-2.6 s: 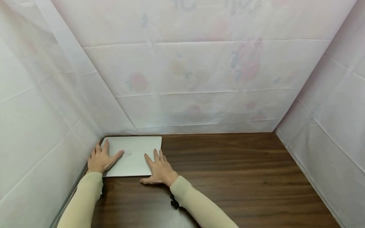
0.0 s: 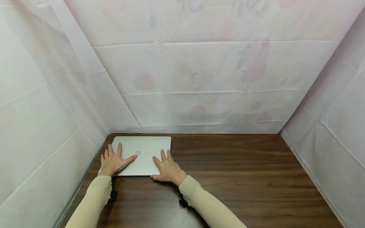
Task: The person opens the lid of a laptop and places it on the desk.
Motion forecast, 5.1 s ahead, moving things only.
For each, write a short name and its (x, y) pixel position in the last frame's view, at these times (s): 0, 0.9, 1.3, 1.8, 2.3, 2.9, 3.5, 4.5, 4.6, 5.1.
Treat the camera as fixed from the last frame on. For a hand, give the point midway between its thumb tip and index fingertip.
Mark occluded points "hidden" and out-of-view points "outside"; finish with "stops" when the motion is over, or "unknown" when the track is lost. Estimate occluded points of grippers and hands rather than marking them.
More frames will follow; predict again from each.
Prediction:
silver laptop: (139, 156) (144, 157) (147, 158) (150, 159) (153, 160) (157, 161) (159, 161) (163, 161) (163, 161) (166, 162)
left hand: (121, 150) (127, 152) (130, 154) (134, 155) (136, 155) unknown
right hand: (146, 168) (153, 169) (156, 170) (160, 171) (163, 172) (167, 172) (170, 173) (174, 174) (175, 174) (177, 174)

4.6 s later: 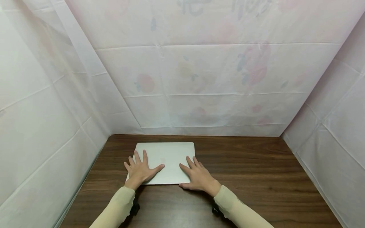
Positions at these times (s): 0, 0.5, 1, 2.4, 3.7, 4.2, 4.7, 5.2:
silver laptop: (163, 163) (166, 163) (168, 164) (174, 165) (184, 166) (187, 167) (189, 167) (191, 167)
left hand: (147, 158) (150, 159) (152, 159) (160, 160) unknown
right hand: (174, 176) (177, 176) (179, 176) (187, 178) (192, 180) (195, 180) (197, 180) (201, 181)

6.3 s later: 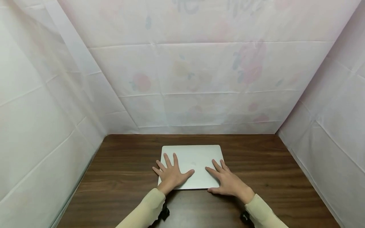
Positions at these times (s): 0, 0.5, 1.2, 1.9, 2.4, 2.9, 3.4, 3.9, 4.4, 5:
left hand: (179, 163) (176, 166) (163, 174) (160, 177) stops

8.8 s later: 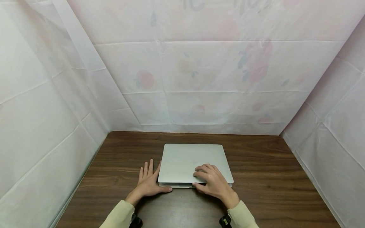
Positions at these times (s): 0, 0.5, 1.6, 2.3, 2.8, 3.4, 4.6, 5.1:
right hand: (188, 181) (188, 182) (188, 178) (188, 173) (188, 171) (188, 166) (188, 158) (189, 154)

